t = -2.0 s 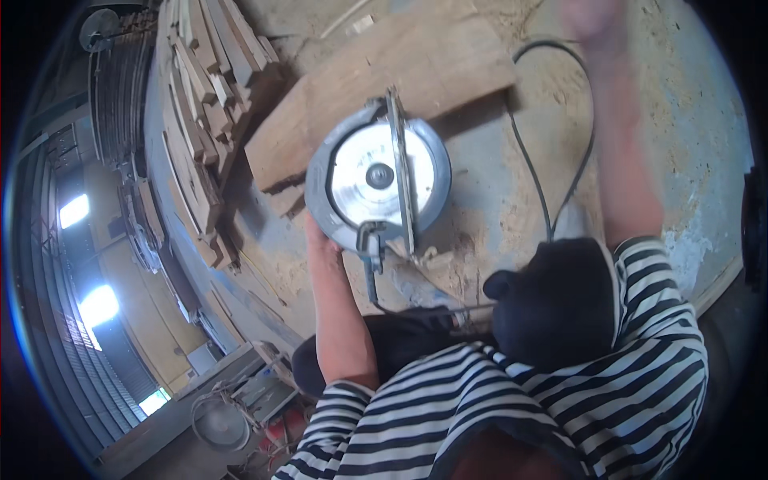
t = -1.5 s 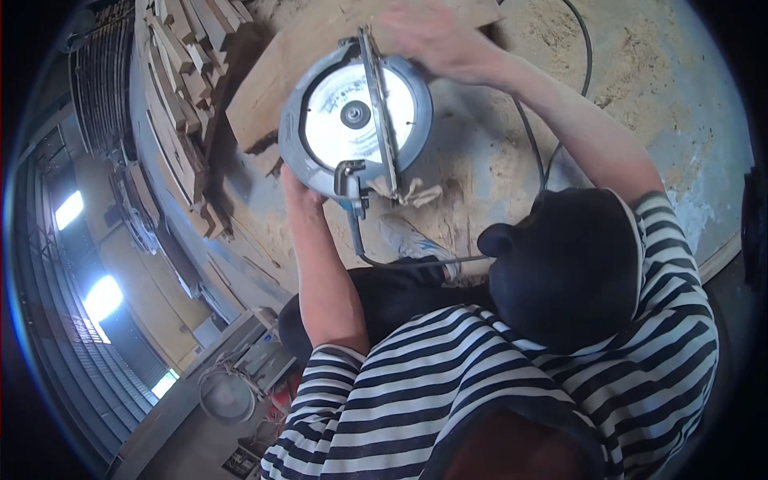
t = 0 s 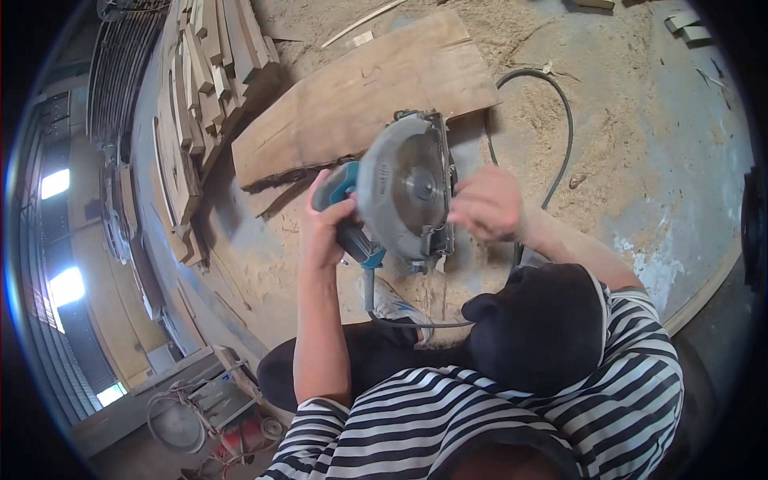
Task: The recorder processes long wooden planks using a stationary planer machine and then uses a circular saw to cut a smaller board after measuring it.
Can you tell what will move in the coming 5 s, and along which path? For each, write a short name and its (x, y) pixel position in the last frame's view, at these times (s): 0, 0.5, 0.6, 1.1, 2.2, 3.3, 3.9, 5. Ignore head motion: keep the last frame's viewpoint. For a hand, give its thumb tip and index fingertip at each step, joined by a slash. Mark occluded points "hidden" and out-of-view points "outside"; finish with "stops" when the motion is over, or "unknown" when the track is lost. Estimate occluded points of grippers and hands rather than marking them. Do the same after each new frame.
blue and grey circular saw: (396, 192) (422, 189) (419, 190) (423, 185) (421, 165) (405, 150) (414, 155) (410, 150)
left hand: (350, 200)/(336, 169) (389, 200)/(359, 169) (388, 198)/(359, 166) (393, 199)/(367, 165) (389, 178)/(361, 153) (397, 177)/(370, 155) (397, 182)/(370, 158) (398, 190)/(372, 175)
right hand: (455, 218)/(461, 209) (474, 261)/(471, 251) (474, 261)/(472, 249) (471, 245)/(463, 235) (451, 178)/(447, 167) (461, 196)/(456, 165) (440, 195)/(451, 188) (435, 187)/(428, 161)

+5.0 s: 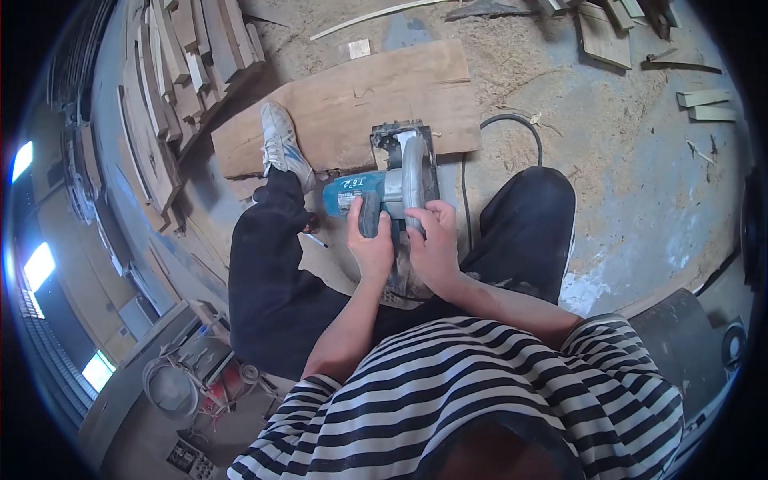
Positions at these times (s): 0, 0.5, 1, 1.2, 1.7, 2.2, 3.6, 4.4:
blue and grey circular saw: (395, 187) (390, 171) (386, 155) (385, 151) (383, 144) (380, 138) (375, 104) (370, 81)
left hand: (381, 215)/(359, 199) (377, 199)/(355, 183) (373, 186)/(351, 171) (372, 182)/(350, 168) (371, 172)/(348, 159) unknown
right hand: (413, 230)/(411, 211) (408, 212)/(403, 193) (401, 196)/(396, 179) (400, 191)/(396, 174) (392, 183)/(388, 160) (383, 168)/(374, 158) (369, 130)/(364, 117) (361, 97)/(356, 85)

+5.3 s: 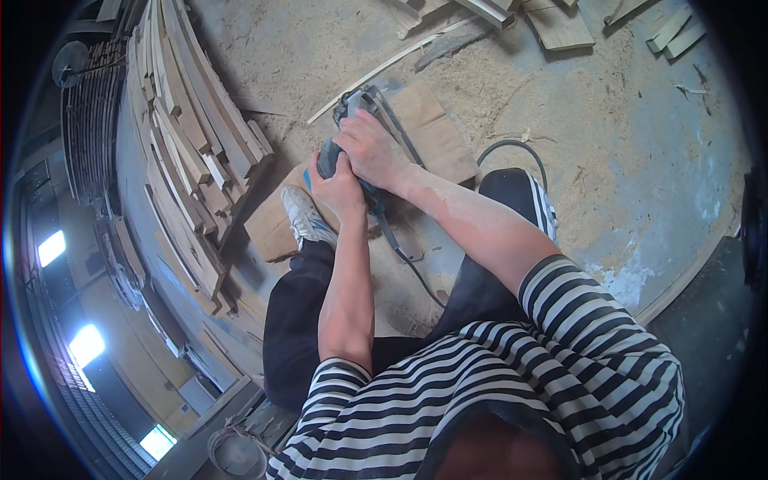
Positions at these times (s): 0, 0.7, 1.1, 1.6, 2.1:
blue and grey circular saw: (356, 137) (351, 136) (362, 141) (375, 246) (314, 323)
left hand: (343, 153)/(318, 151) (329, 132)/(305, 132) (336, 145)/(307, 143) (317, 231)/(293, 219) (303, 343)/(298, 341)
right hand: (346, 148)/(342, 142) (362, 108)/(355, 101) (576, 181)/(574, 171) (584, 222)/(585, 211) (521, 148)/(513, 125)

